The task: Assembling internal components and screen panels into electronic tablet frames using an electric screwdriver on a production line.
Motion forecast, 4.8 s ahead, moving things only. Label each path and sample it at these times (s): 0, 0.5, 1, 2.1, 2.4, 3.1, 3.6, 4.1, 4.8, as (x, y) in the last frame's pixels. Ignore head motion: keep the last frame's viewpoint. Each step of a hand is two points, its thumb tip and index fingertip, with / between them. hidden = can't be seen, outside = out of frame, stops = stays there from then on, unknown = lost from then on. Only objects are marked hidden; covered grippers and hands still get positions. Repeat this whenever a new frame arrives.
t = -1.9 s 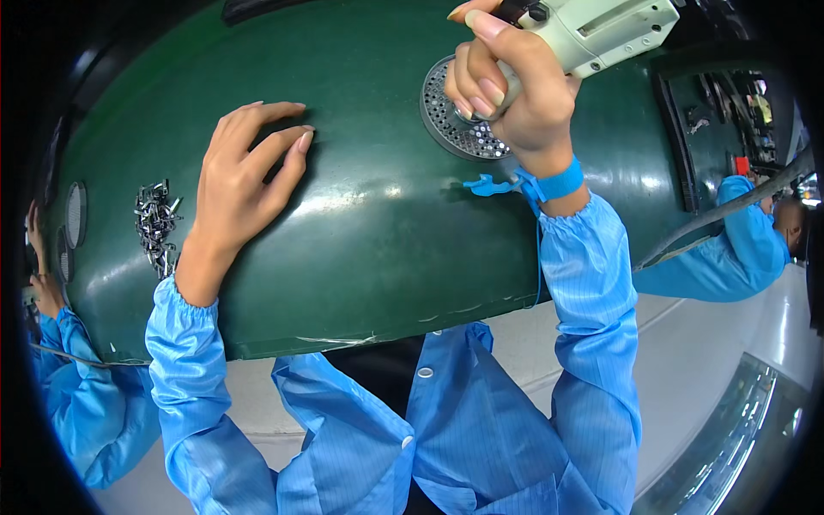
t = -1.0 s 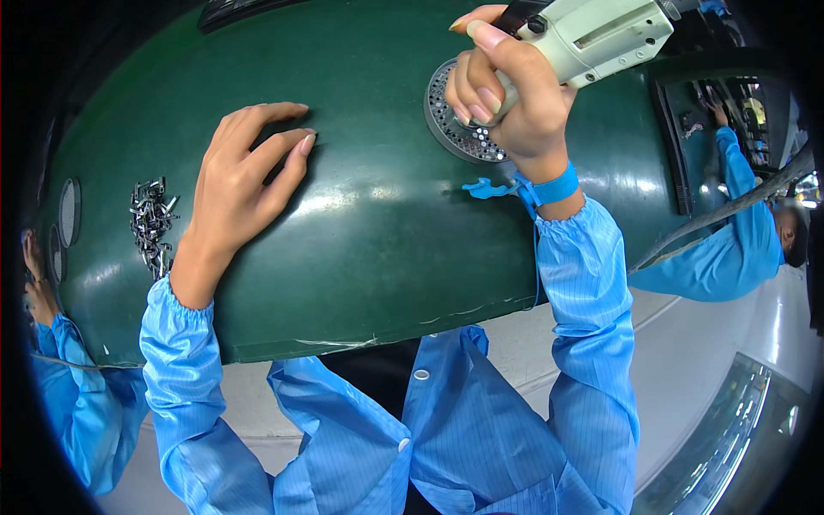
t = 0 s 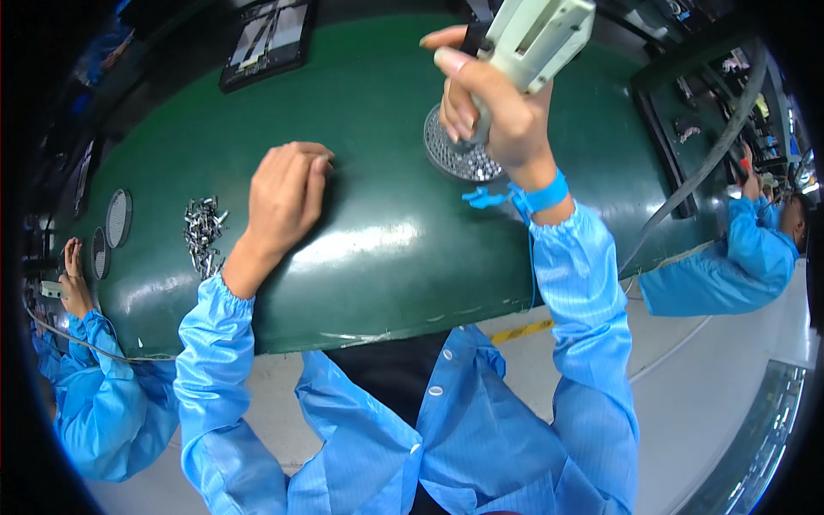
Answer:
pale green electric screwdriver: (519, 54) (500, 83) (529, 88) (569, 50) (566, 45) (560, 54) (558, 50) (540, 37) (294, 83)
open black tablet frame: hidden (469, 15) outside (356, 252) (356, 252) (356, 252) (356, 253) (378, 262) (401, 289)
small metal bracket: hidden hidden hidden (217, 294) (189, 241) (258, 151) (290, 159) (307, 168) (328, 190)
left hand: (324, 163)/(328, 158) (465, 7)/(415, 11) outside (230, 295)/(219, 288) (198, 252)/(191, 240) (248, 155)/(259, 153) (281, 166)/(285, 159) (297, 172)/(308, 164) (317, 186)/(337, 182)
right hand: (445, 57)/(432, 49) (445, 94)/(441, 73) (463, 98)/(471, 75) (511, 53)/(488, 40) (508, 51)/(485, 38) (502, 66)/(483, 52) (505, 64)/(481, 46) (477, 55)/(447, 40) (284, 84)/(253, 107)

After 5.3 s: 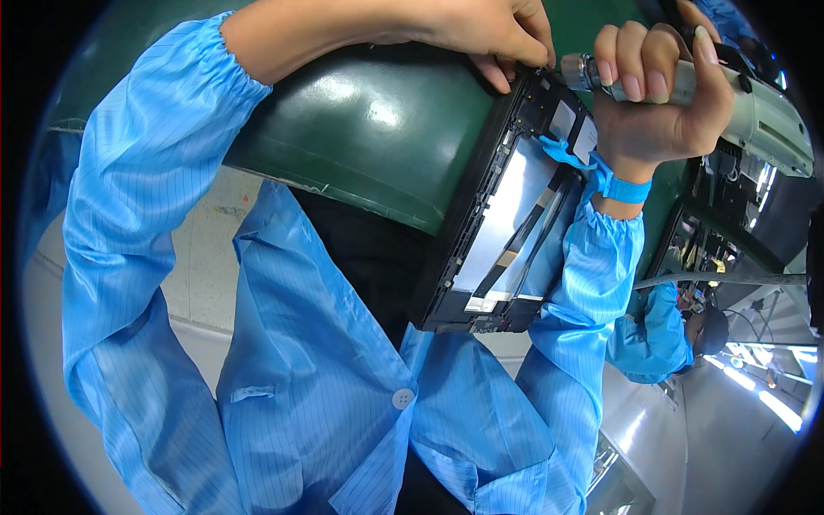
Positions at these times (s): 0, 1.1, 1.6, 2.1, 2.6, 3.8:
pale green electric screwdriver: (736, 106) (595, 85) (622, 91) (673, 158) (708, 187) (702, 171)
open black tablet frame: (515, 212) (518, 214) (555, 238) (494, 115) outside outside
left hand: (553, 59)/(539, 67) (551, 59)/(531, 68) (492, 217)/(518, 153) (443, 222)/(493, 131) outside (538, 64)/(537, 58)
right hand: (718, 61)/(672, 8) (701, 19)/(653, 12) (695, 4)/(670, 19) (734, 131)/(730, 115) (704, 160)/(693, 136) (695, 142)/(684, 139)

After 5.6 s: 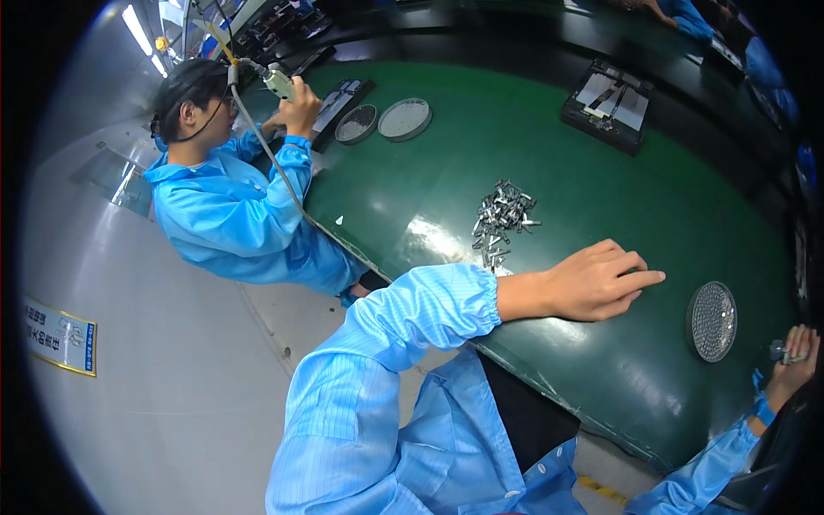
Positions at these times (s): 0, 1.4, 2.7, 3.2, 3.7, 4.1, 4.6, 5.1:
pale green electric screwdriver: (785, 351) (778, 335) (777, 344) (772, 332) (775, 336) (778, 333) (780, 330) (767, 318)
left hand: (635, 296)/(664, 277) (639, 321)/(643, 311) (637, 327)/(598, 317) (619, 324)/(587, 316) (619, 319)/(586, 314) (626, 319)/(587, 315) (627, 312)/(590, 317) (685, 237)/(673, 225)

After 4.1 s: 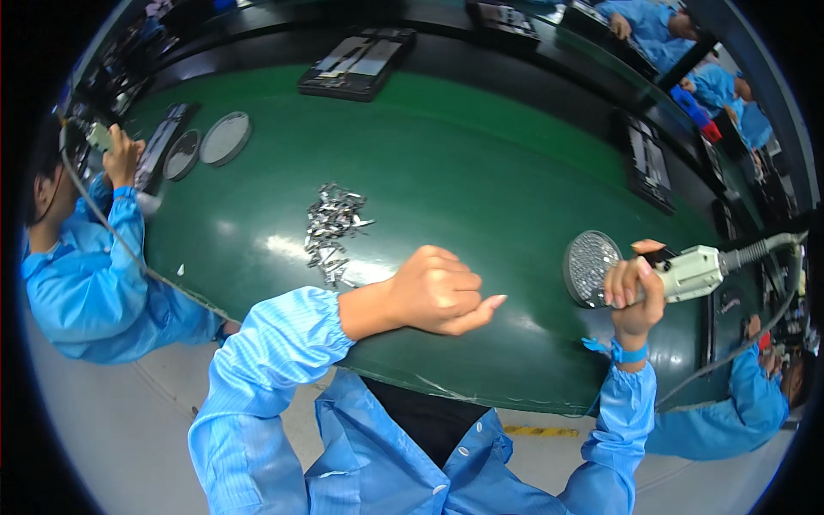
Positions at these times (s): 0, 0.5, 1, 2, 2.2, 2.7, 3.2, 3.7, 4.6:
pale green electric screwdriver: (680, 277) (681, 274) (662, 263) (673, 251) (684, 256) (684, 259) (683, 263) (693, 260) (696, 262)
open black tablet frame: (648, 161) (648, 161) (648, 161) (585, 107) (490, 174) (468, 300) stops
small metal bracket: hidden hidden hidden hidden hidden hidden hidden (344, 167) (449, 168)
left hand: (493, 298)/(447, 305) (492, 291)/(450, 306) (546, 198)/(530, 185) (578, 70)/(569, 46) (481, 150)/(462, 111) (333, 267)/(336, 244) (327, 268)/(342, 253) (333, 177)/(339, 169) (437, 175)/(443, 172)
right hand: (648, 262)/(638, 242) (649, 258)/(639, 240) (622, 252)/(617, 237) (633, 237)/(632, 223) (650, 238)/(642, 219) (652, 238)/(641, 217) stops

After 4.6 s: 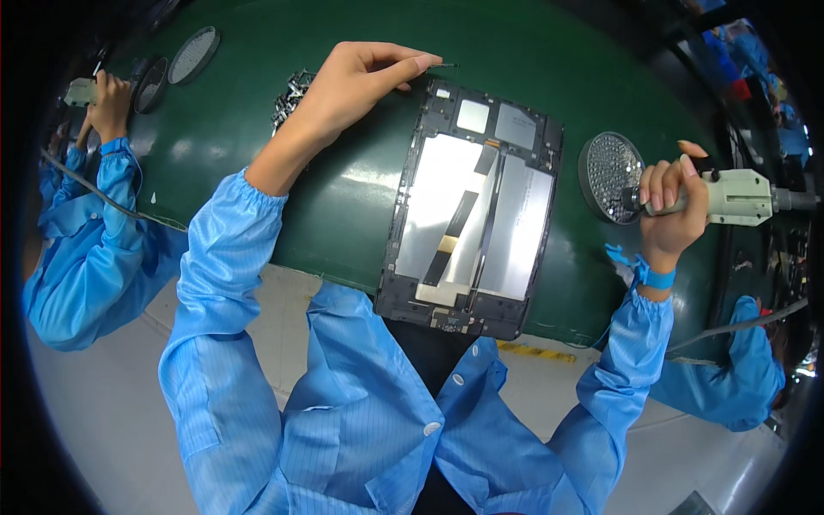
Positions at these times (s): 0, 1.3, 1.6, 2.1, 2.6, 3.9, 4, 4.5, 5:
pale green electric screwdriver: (727, 197) (724, 196) (724, 182) (642, 109) (654, 110) (690, 138) (691, 139) (684, 130) (650, 124)
open black tablet frame: (472, 211) (473, 213) (482, 237) (503, 290) (511, 296) (505, 300) (506, 300) (504, 295) (496, 298)
small metal bracket: (443, 64) (449, 87) (461, 115) (493, 167) (506, 167) (519, 180) (520, 180) (512, 169) (511, 171)
left hand: (428, 71)/(436, 70) (441, 80)/(442, 86) (447, 115)/(450, 110) (480, 162)/(488, 153) (494, 159)/(502, 154) (510, 180)/(513, 163) (510, 181)/(515, 165) (506, 133)/(501, 129) (504, 160)/(501, 156)
right hand: (687, 161)/(674, 136) (691, 164)/(676, 138) (687, 146)/(665, 118) (591, 77)/(531, 64) (622, 83)/(563, 63) (694, 112)/(619, 62) (695, 114)/(620, 62) (669, 105)/(603, 62) (630, 99)/(567, 73)

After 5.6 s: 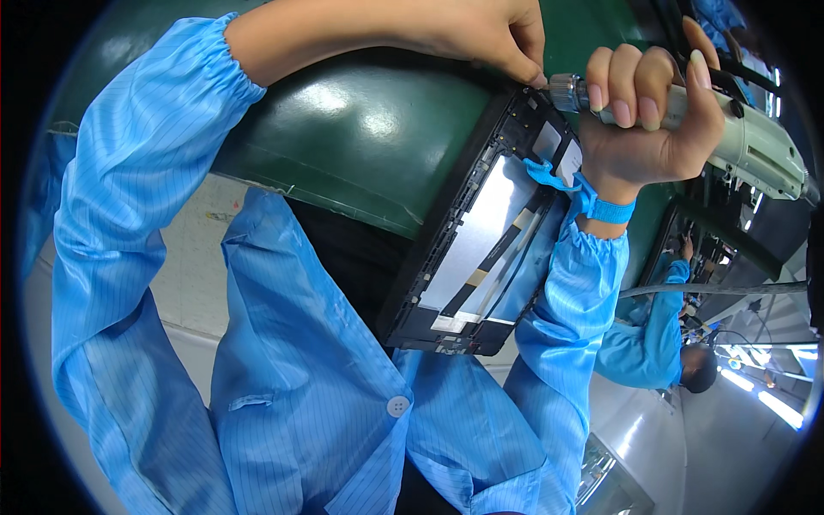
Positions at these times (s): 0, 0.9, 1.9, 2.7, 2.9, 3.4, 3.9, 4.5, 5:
pale green electric screwdriver: (730, 133) (726, 130) (691, 130) (618, 107) (623, 116) (616, 109) (620, 126) (718, 231) (713, 204)
open black tablet frame: (487, 232) (500, 233) (498, 231) (498, 230) (500, 234) (492, 230) (551, 271) (597, 34) outside
left hand: (548, 77)/(529, 71) (569, 81)/(544, 74) (534, 78)/(515, 76) (525, 74)/(515, 73) (530, 77)/(531, 79) (514, 66)/(500, 62) (465, 317)/(495, 220) (525, 75)/(546, 5) (632, 0)/outside
right hand: (715, 82)/(672, 28) (754, 129)/(717, 30) (782, 216)/(648, 34) (688, 15)/(671, 4) (689, 18)/(671, 35) (681, 12)/(661, 27) (694, 31)/(671, 37) (723, 209)/(702, 173) (707, 171)/(697, 150)

